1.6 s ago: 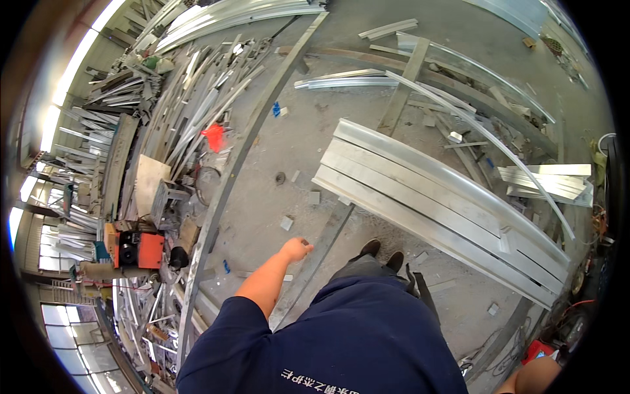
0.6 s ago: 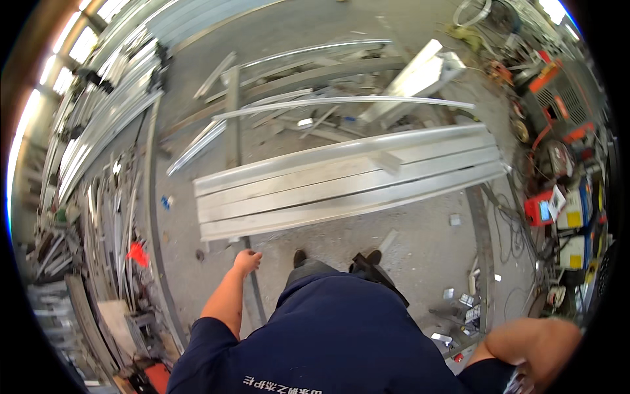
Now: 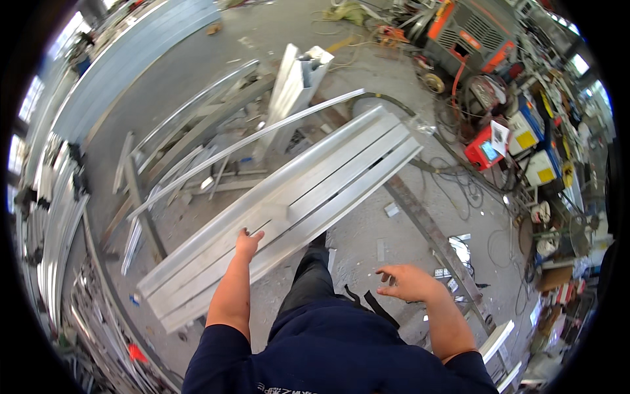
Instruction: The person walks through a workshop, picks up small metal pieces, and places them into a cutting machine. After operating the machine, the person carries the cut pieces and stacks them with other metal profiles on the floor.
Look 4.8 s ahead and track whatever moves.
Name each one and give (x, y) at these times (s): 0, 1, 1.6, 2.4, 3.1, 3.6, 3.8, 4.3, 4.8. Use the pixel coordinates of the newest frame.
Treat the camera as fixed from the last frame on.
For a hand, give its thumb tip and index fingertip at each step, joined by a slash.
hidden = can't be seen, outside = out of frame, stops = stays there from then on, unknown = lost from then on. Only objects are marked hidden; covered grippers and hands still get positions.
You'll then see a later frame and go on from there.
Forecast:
short aluminum block: (273, 216) (380, 188) (372, 157) (361, 146) (361, 146) (361, 146) (361, 146) (361, 146) (342, 123)
short aluminum block: (277, 208) (370, 196) (392, 197) (392, 204) (382, 199) hidden hidden hidden hidden
long flanged aluminum profile: (300, 230) (300, 230) (300, 230) (341, 216) (339, 216) (340, 218) (340, 218) (356, 193) (361, 198)
left hand: (263, 235)/(245, 230) (378, 188)/(371, 183) (370, 158)/(363, 156) (362, 207)/(357, 208) (362, 204)/(356, 206) (363, 205)/(358, 209) (362, 205)/(358, 209) (359, 154)/(347, 149) (334, 125)/(332, 129)
right hand: (382, 291)/(382, 273) (392, 194)/(387, 197) (406, 196)/(403, 201) (400, 207)/(399, 212) (388, 193)/(385, 196) (387, 188)/(383, 192) (386, 190)/(384, 194) (409, 164)/(409, 168) (401, 123)/(405, 125)

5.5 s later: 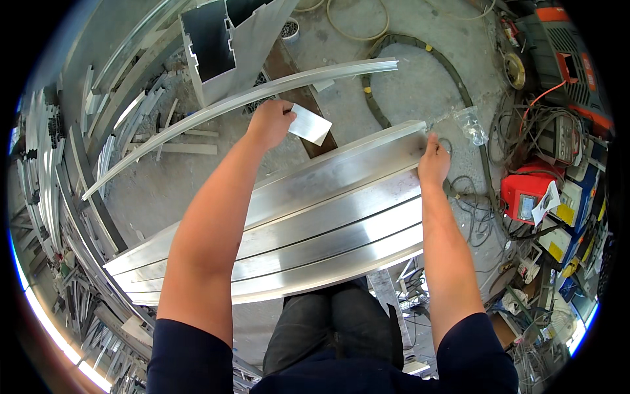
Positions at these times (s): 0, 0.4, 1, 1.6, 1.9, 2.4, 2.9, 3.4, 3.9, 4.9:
short aluminum block: (309, 124) (317, 135) (325, 151) (322, 147) (321, 147) hidden hidden hidden hidden hidden
long flanged aluminum profile: (281, 195) (289, 193) (292, 193) (288, 194) (285, 188) (288, 175) (285, 173) (274, 176) (246, 181) (246, 181)
long flat aluminum tube: (294, 254) (294, 254) (294, 254) (294, 254) (294, 254) (294, 254) (294, 254) (294, 254) (294, 254) (268, 248)
left hand: (295, 114)/(294, 113) (310, 117)/(311, 112) (321, 153)/(322, 149) (317, 151)/(318, 147) (316, 149)/(314, 147) (315, 145)/(315, 146) (320, 138)/(320, 148) (283, 208)/(264, 177) (248, 291)/(225, 268) (248, 336)/(238, 327)
right hand: (432, 134)/(426, 146) (436, 136)/(427, 151) (438, 141)/(430, 148) (428, 143)/(428, 137) (424, 142)/(427, 135) (423, 140)/(426, 134) (422, 139)/(428, 133) (409, 139)/(425, 130) (446, 185)/(459, 175) (431, 210)/(441, 201)

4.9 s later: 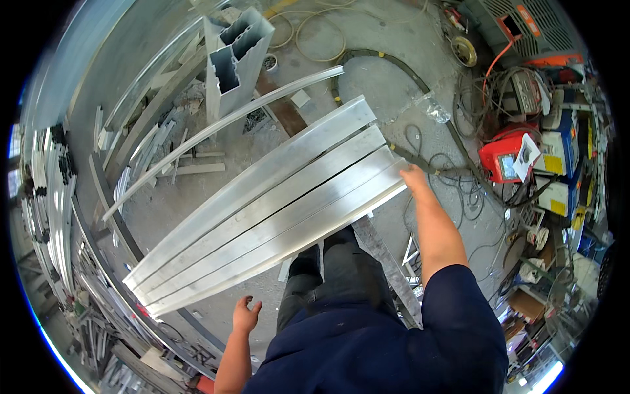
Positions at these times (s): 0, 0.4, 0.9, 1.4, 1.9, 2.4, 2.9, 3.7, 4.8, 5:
long flanged aluminum profile: (246, 184) (246, 184) (247, 196) (193, 198) stops
long flat aluminum tube: (260, 206) (260, 205) (210, 208) stops
long flat aluminum tube: (273, 226) (222, 215) stops
left hand: (261, 304)/(252, 299) (265, 324)/(258, 323) (284, 324)/(278, 321) (272, 322)/(267, 318) (267, 339)/(270, 340) (281, 356)/(281, 353) (290, 358)/(295, 357) (226, 353)/(232, 354) (183, 342)/(187, 342) (190, 346)/(194, 347)
right hand: (400, 171)/(409, 164) (378, 127)/(391, 118) (357, 120)/(372, 110) (386, 162)/(400, 142) (423, 243)/(427, 241) (352, 235)/(357, 228) (280, 292)/(285, 281) (210, 280)/(216, 279) unknown

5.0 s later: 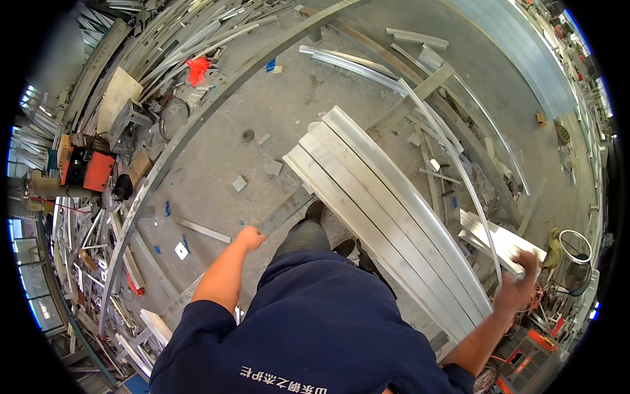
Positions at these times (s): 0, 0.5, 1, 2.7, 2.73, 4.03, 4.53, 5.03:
long flat aluminum tube: (397, 215) (397, 215) (397, 215) (386, 227) (387, 228) (382, 208) (376, 192) (376, 192)
long flat aluminum tube: (385, 227) (385, 227) (385, 227) (382, 237) (382, 238) (349, 184) (352, 173) (352, 173)
left hand: (263, 237)/(258, 238) (260, 245)/(255, 248) (296, 215)/(289, 220) (343, 181)/(337, 157) (344, 181)/(337, 157) (347, 185)/(339, 163) (350, 182)/(342, 161) (351, 178)/(343, 158)
right hand: (507, 273)/(526, 253) (379, 217)/(392, 200) (355, 187)/(362, 169) (350, 187)/(356, 171) (349, 188)/(356, 172) (351, 194)/(358, 176) (354, 191)/(360, 173) (381, 166)/(385, 163)

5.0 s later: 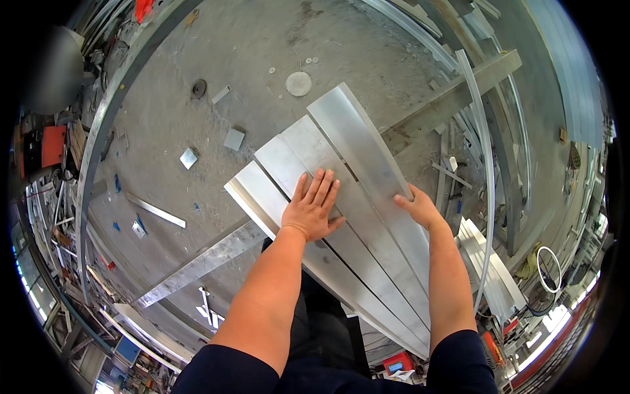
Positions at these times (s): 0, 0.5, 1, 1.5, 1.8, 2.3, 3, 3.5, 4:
long flat aluminum tube: (361, 253) (361, 253) (361, 253) (361, 253) (361, 253) (361, 253) (329, 232) (336, 238) (342, 240)
left hand: (343, 218)/(335, 179) (344, 219)/(338, 182) (346, 219)/(340, 183) (345, 221)/(340, 185) (345, 220)/(340, 185) (343, 218)/(339, 184) (277, 154)/(276, 160) stops
right hand: (395, 199)/(402, 185) (396, 199)/(400, 194) (398, 201)/(402, 198) (399, 204)/(401, 198) (401, 197)/(413, 181) (347, 205)/(357, 179) (344, 211)/(357, 180) (343, 212)/(356, 179) unknown

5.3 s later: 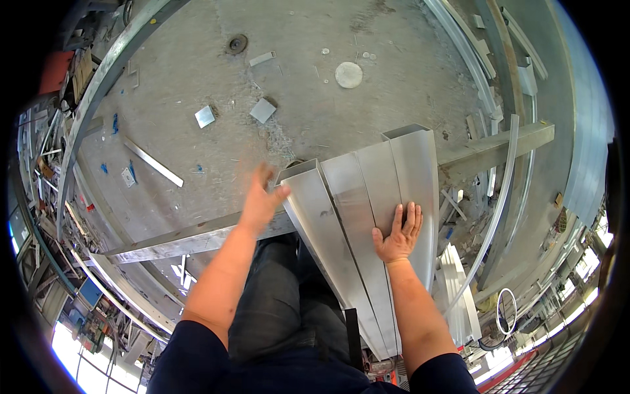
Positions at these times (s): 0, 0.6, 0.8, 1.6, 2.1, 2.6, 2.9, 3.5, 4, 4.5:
long flanged aluminum profile: (340, 268) (345, 267) (346, 268) (345, 267) (330, 269) (367, 282) stops
left hand: (290, 187)/(274, 167) (309, 200)/(305, 187) (309, 200)/(304, 188) (309, 198)/(305, 186) (293, 193)/(284, 178) (240, 223)/(235, 228) (232, 254)/(225, 253) (169, 272)/(162, 265) (290, 158)/(294, 139) (364, 313)/(366, 303)
right hand: (376, 227)/(400, 204) (377, 228)/(402, 204) (377, 228)/(402, 204) (376, 228)/(402, 204) (372, 228)/(396, 204) (371, 226)/(394, 202) (373, 221)/(397, 198) (335, 332)/(340, 330) (240, 332)/(239, 325) (199, 317)/(193, 308)

